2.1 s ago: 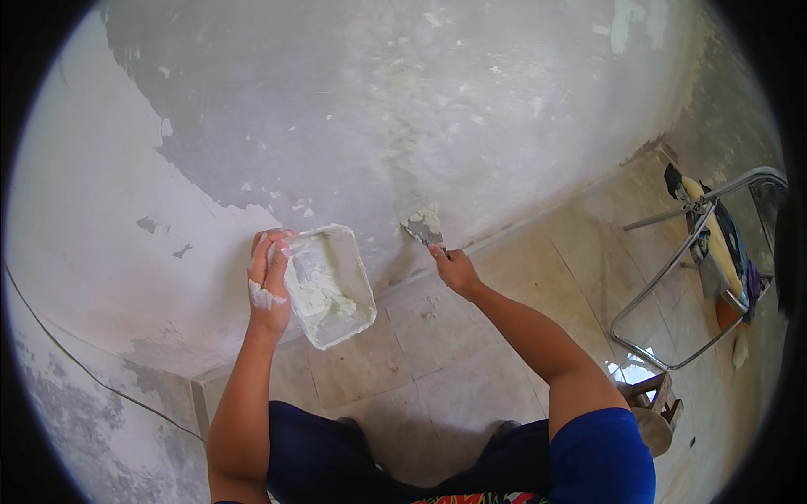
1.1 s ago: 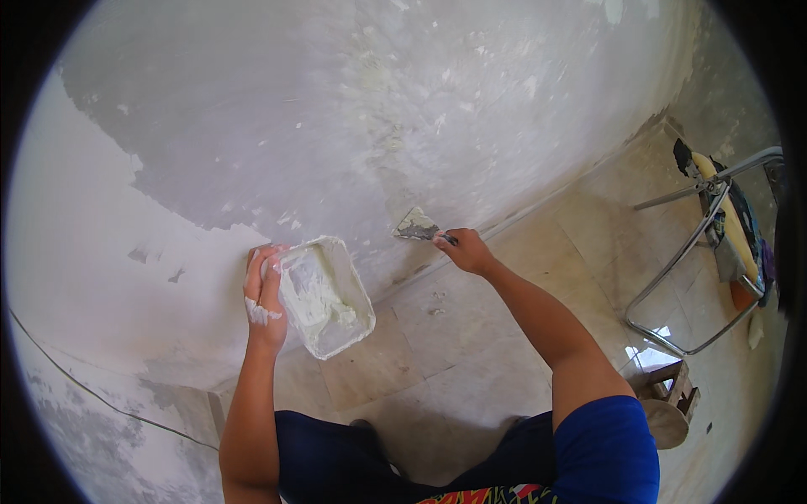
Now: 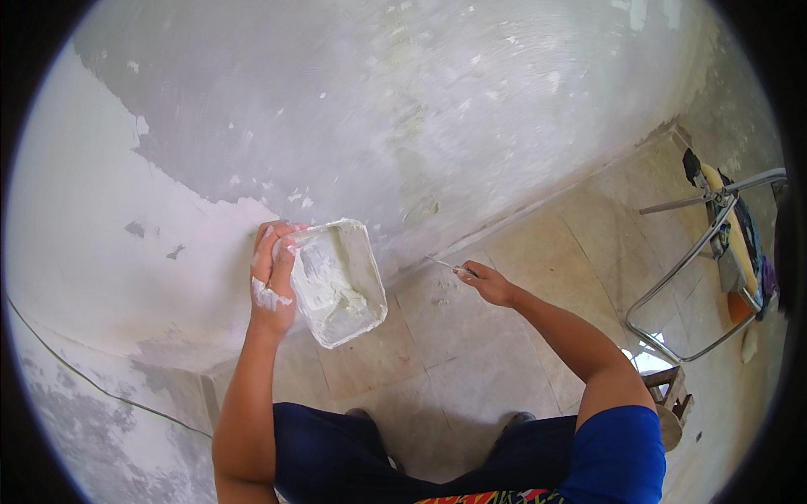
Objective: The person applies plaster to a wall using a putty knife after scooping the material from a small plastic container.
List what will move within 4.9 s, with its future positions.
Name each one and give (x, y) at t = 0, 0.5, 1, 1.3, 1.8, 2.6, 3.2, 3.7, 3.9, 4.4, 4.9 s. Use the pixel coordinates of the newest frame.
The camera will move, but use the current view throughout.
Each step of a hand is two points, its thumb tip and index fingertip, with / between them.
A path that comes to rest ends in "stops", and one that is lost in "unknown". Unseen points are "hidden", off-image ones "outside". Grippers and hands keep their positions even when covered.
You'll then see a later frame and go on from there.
putty knife with red and black handle: (454, 267) (447, 232) (429, 242) (430, 281) (436, 223) (445, 277) (448, 207) (430, 199) (430, 221) (451, 260) (424, 229)
left hand: (289, 242)/(298, 231) (281, 246)/(294, 236) (287, 245)/(296, 234) (296, 242)/(305, 232) (289, 247)/(300, 236) (294, 244)/(305, 237) (299, 244)/(311, 236) stops
right hand: (458, 274)/(463, 277) (439, 238)/(439, 251) (417, 260)/(432, 260) (426, 299)/(438, 305) (428, 242)/(439, 243) (447, 290)/(461, 289) (456, 233)/(456, 229) (427, 225)/(442, 216) (429, 242)/(443, 234) (455, 282)/(466, 272) (427, 254)/(442, 244)

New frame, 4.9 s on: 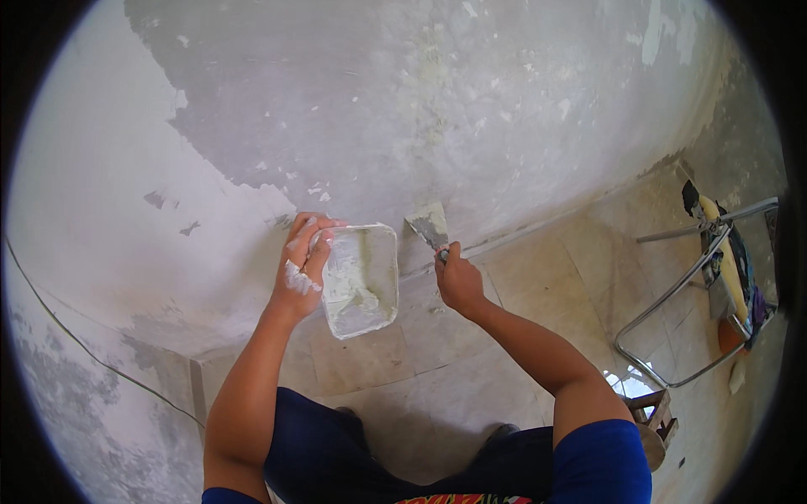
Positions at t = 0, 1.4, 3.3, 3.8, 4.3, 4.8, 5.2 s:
clear plastic container of plaster: (359, 280) (343, 261) (350, 258) (364, 269) (355, 257) (355, 256) (349, 267)
putty knife with red and black handle: (436, 238) (411, 246) (395, 254) (389, 232) (408, 251) (403, 251) (387, 251)
left hand: (329, 234)/(338, 231) (284, 215)/(297, 212) (299, 228)/(311, 218) (310, 233)/(321, 223) (296, 221)/(307, 218) (305, 220)/(314, 215) (309, 232)/(316, 221)
right hand: (437, 262)/(452, 254) (422, 256)/(411, 287) (389, 259)/(407, 285) (395, 239)/(411, 282) (415, 247)/(422, 291) (411, 260)/(429, 296) (387, 256)/(407, 294)

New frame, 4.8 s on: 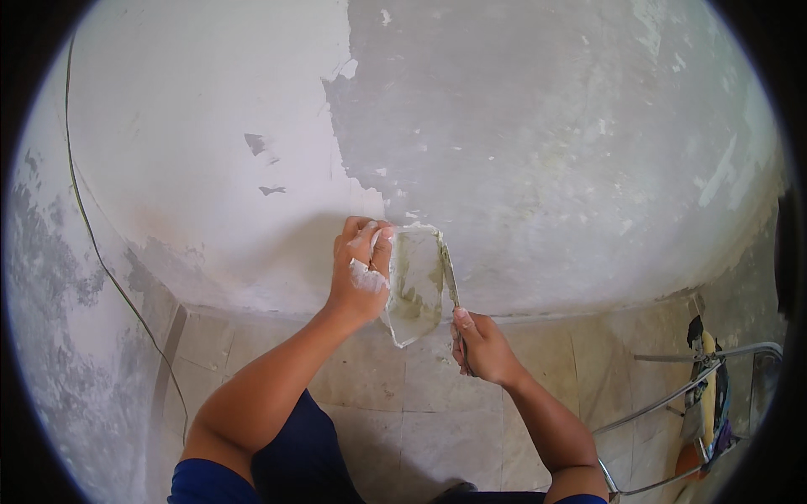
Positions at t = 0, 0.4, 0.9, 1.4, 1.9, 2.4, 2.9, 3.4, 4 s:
clear plastic container of plaster: (415, 283) (409, 292) (390, 286) (394, 270) (414, 291) (387, 254) (413, 273) (417, 303) (413, 290)
putty knife with red and black handle: (454, 296) (437, 290) (458, 295) (443, 314) (447, 294) (452, 320) (442, 322) (455, 302) (532, 242)
left hand: (386, 233)/(391, 231) (388, 246)/(395, 238) (366, 233)/(371, 232) (359, 225)/(368, 221) (393, 252)/(402, 239) (346, 211)/(353, 206) (384, 237)/(391, 227) (397, 249)/(400, 244) (379, 236)/(383, 234)
right hand: (460, 306)/(459, 343) (437, 295)/(438, 334) (463, 296)/(449, 331) (457, 308)/(439, 350) (454, 297)/(436, 334) (460, 319)/(443, 353) (447, 323)/(430, 356) (462, 304)/(446, 341) (530, 259)/(517, 261)

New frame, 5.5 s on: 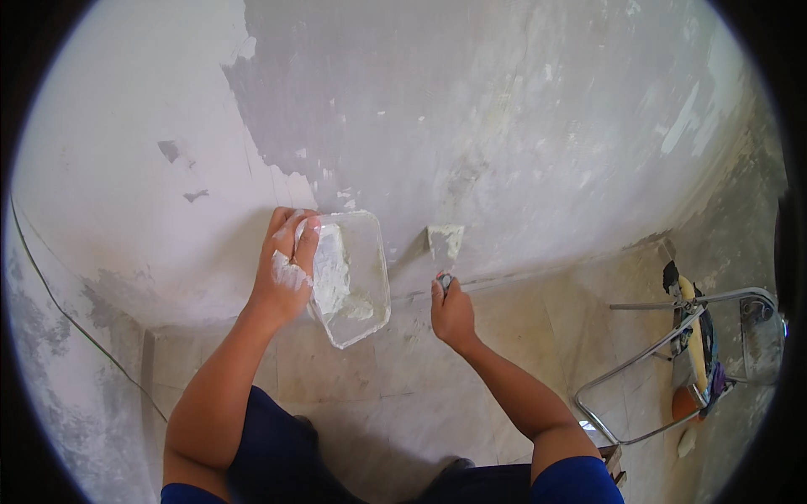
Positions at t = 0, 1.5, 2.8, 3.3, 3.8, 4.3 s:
clear plastic container of plaster: (349, 277) (352, 279) (274, 294) (291, 303) (307, 283) (294, 276)
putty knife with red and black handle: (445, 258) (431, 278) (356, 302) (404, 295) (390, 297) (393, 308)
left hand: (312, 223)/(317, 220) (320, 222)/(327, 220) (242, 241)/(247, 240) (266, 249)/(268, 251) (284, 239)/(280, 239) (272, 237)/(266, 223)
right hand: (433, 284)/(442, 287) (429, 299)/(426, 319) (333, 318)/(343, 315) (379, 310)/(380, 312) (374, 326)/(372, 318) (386, 341)/(387, 336)

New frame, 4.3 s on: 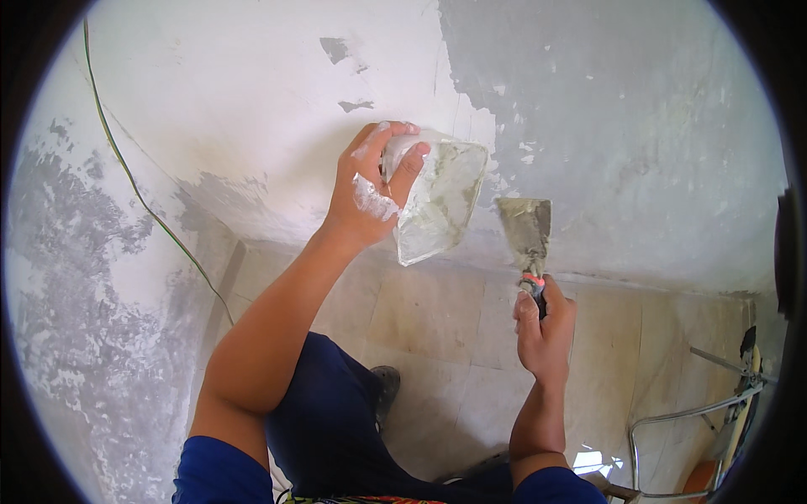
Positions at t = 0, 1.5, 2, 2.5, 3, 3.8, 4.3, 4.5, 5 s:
clear plastic container of plaster: (438, 197) (432, 194) (436, 206) (429, 208) (438, 216) (434, 213) (448, 218) (441, 219) (449, 222)
putty knife with red and black handle: (532, 258) (487, 267) (529, 277) (473, 247) (540, 259) (515, 224) (510, 274) (551, 252) (502, 273)
left hand: (423, 147)/(415, 133) (412, 140)/(407, 138) (421, 144)/(427, 144) (407, 146)/(417, 144) (424, 154)/(432, 152) (416, 146)/(429, 145) (437, 150)/(445, 151) (431, 152)/(440, 153) (440, 155)/(445, 160)
right hand: (518, 293)/(517, 289) (503, 272)/(472, 293) (511, 269)/(507, 275) (445, 262)/(465, 261) (522, 267)/(516, 275) (471, 228)/(508, 230) (494, 277)/(509, 272) (531, 265)/(530, 270) (494, 283)/(506, 272)

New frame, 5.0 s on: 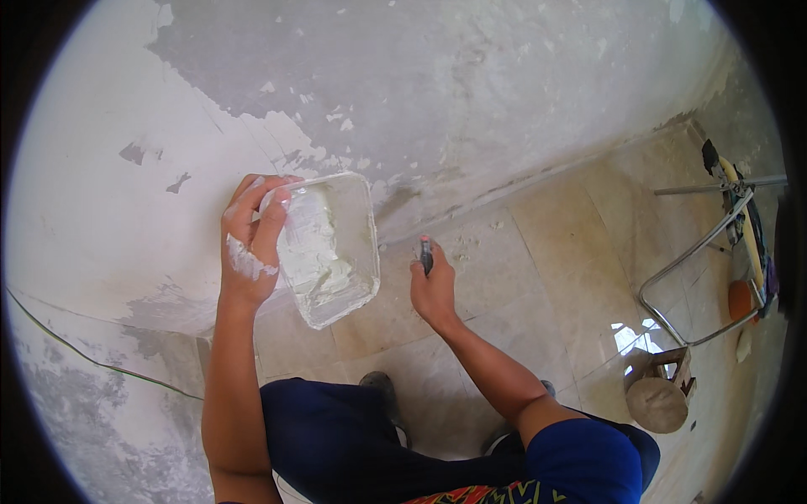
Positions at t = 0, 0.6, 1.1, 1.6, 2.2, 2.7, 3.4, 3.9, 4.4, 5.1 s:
clear plastic container of plaster: (327, 249) (295, 258) (319, 259) (330, 256) (325, 257) (328, 260) (332, 263) (315, 269) (337, 267) (355, 257)
putty knife with red and black handle: (425, 246) (396, 208) (465, 217) (424, 224) (412, 205) (443, 233) (437, 243) (400, 211) (442, 236) (478, 191)
left hand: (280, 194)/(294, 190) (245, 209)/(258, 197) (287, 205)/(291, 201) (305, 206)/(307, 200) (293, 209)/(298, 200) (304, 210)/(308, 203) (313, 211)/(314, 205) (295, 216)/(294, 210) (324, 211)/(317, 211) (348, 208)/(340, 204)
right hand: (421, 261)/(429, 243) (365, 243)/(394, 217) (458, 236)/(457, 239) (422, 257)/(424, 254) (379, 219)/(384, 222) (431, 256)/(429, 259) (420, 256)/(420, 262) (380, 221)/(385, 223) (434, 253)/(433, 248) (485, 215)/(466, 197)

